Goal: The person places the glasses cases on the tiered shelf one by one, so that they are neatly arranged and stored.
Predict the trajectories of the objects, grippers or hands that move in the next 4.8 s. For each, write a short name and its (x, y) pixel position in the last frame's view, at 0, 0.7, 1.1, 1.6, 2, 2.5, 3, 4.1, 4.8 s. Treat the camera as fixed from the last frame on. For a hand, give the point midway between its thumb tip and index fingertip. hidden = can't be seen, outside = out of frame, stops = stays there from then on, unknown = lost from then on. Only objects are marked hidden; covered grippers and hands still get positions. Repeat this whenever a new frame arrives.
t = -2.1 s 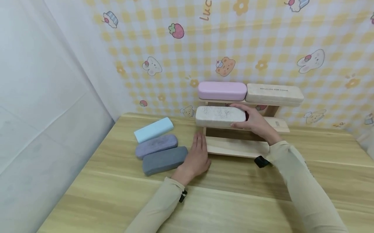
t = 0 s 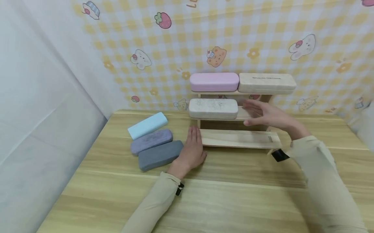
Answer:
left hand: (201, 140) (200, 140) (201, 140) (200, 140) (200, 140) (198, 138) (162, 119) (129, 130) (131, 136)
right hand: (242, 110) (293, 118) (271, 131) (266, 134) (264, 134) (264, 135) (263, 136) stops

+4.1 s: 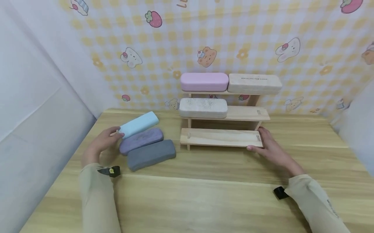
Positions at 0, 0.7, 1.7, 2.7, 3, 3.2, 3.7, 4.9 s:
light blue glasses case: (138, 124) (136, 124) (139, 121) (139, 122) (135, 127) (132, 128) (127, 132) (133, 115)
purple glasses case: (141, 140) (141, 140) (158, 136) (166, 136) stops
left hand: (119, 130) (121, 135) (132, 124) (125, 114) (122, 123) (118, 127) (112, 135) (116, 119)

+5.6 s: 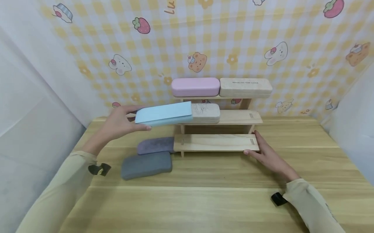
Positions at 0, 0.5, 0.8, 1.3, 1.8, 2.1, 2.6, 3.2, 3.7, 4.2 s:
light blue glasses case: (164, 114) (187, 112) (204, 110) (230, 109) (246, 110) (246, 109) (248, 113) (246, 112) stops
left hand: (146, 118) (170, 114) (185, 112) (211, 111) (225, 110) (228, 110) (232, 112) (230, 112) (228, 114) (226, 116)

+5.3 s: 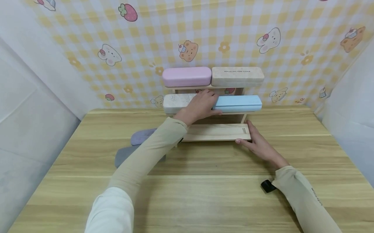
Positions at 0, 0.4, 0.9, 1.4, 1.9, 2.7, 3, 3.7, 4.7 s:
left hand: (218, 108) (218, 106) (219, 105) (176, 125) (129, 141) (132, 137) (134, 137) (135, 139) (122, 134)

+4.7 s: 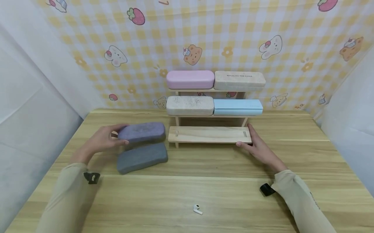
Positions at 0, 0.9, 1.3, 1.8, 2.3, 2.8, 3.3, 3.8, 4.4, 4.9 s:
purple glasses case: (141, 132) (153, 128) (161, 129) (172, 131) (180, 130) (186, 131) (190, 131) stops
left hand: (126, 134) (137, 130) (146, 130) (157, 130) (166, 130) (172, 130) (175, 130) (174, 129) (169, 131) (171, 131)

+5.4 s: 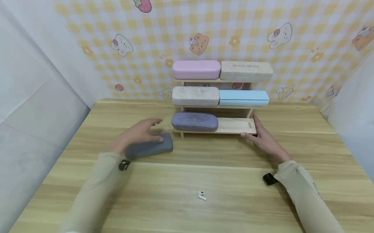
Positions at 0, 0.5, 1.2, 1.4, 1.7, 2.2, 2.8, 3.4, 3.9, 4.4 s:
dark gray glasses case: (149, 148) (148, 146) (148, 145) (148, 146) (149, 146) (143, 143) (144, 133) (170, 125) (211, 126) (234, 126)
left hand: (159, 130) (131, 149) (132, 150) (132, 150) (131, 149) (127, 146) (126, 138) (147, 130) (187, 128) (216, 126)

